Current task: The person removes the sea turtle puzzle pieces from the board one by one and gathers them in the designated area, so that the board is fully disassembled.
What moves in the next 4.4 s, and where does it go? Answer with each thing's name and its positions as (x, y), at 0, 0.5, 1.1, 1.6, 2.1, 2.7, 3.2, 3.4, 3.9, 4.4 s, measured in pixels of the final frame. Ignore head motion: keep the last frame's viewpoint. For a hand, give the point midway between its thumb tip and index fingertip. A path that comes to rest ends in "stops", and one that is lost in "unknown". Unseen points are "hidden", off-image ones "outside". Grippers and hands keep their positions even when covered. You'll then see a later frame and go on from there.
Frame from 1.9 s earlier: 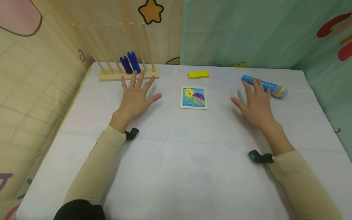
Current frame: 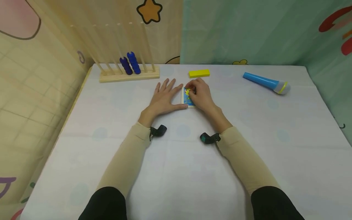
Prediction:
blue corner puzzle piece with yellow turtle face: (187, 92) (187, 91) (188, 90) (187, 90) (187, 89) (189, 89) (211, 86) (216, 87) stops
right hand: (188, 88) (187, 88) (184, 87) (186, 85) (188, 84) (187, 83) (211, 77) (216, 79) (209, 77) (192, 85)

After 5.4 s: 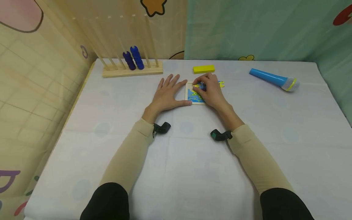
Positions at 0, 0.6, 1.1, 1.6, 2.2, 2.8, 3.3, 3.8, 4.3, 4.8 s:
yellow and blue edge puzzle piece with turtle head: (198, 86) (199, 85) (199, 85) (200, 84) (218, 81) (231, 84) (233, 86) (234, 86) stops
right hand: (193, 86) (194, 84) (195, 85) (196, 83) (217, 76) (234, 77) (236, 78) (223, 78) (211, 82) (207, 86)

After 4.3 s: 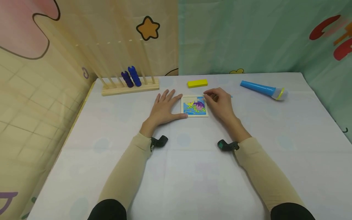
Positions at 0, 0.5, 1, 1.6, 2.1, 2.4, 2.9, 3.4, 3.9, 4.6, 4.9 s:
blue corner puzzle piece with purple tab: (201, 100) (201, 99) (200, 100) (200, 100) (200, 100) (200, 100) (202, 98) (204, 93) (228, 91) (237, 95) (238, 96)
right hand: (205, 94) (201, 98) (200, 99) (198, 100) (197, 100) (197, 100) (199, 96) (204, 90) (229, 83) (240, 88) (242, 88)

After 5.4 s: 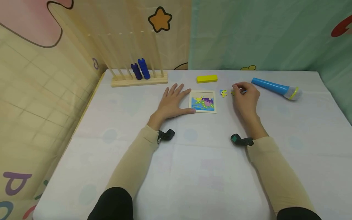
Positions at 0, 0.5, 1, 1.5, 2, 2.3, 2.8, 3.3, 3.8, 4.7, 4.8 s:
blue edge puzzle piece with turtle flipper: (195, 101) (195, 101) (195, 101) (195, 100) (196, 98) (196, 99) (195, 99) (195, 99) (203, 94) (223, 100) (223, 100)
right hand: (234, 84) (205, 92) (194, 99) (194, 99) (193, 98) (194, 97) (194, 97) (194, 96) (205, 90) (227, 96) (227, 96)

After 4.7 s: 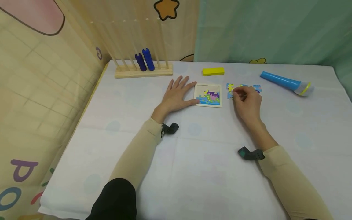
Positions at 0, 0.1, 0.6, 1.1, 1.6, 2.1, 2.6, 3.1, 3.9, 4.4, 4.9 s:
yellow, green and purple centre puzzle piece: (208, 95) (208, 95) (208, 95) (208, 94) (208, 92) (207, 93) (211, 92) (233, 93) (243, 97) stops
right hand: (235, 91) (235, 91) (210, 90) (205, 93) (205, 91) (208, 88) (214, 85) (237, 86) (249, 91) (231, 91) (212, 92)

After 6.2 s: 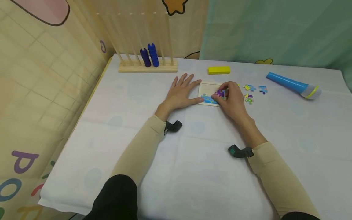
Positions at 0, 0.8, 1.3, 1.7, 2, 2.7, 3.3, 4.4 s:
purple and pink turtle shell puzzle piece: (221, 94) (228, 90) (248, 89) (264, 96) (263, 98) stops
right hand: (217, 91) (227, 85) (248, 84) (267, 90) (267, 93) (246, 86) (213, 91) (209, 94)

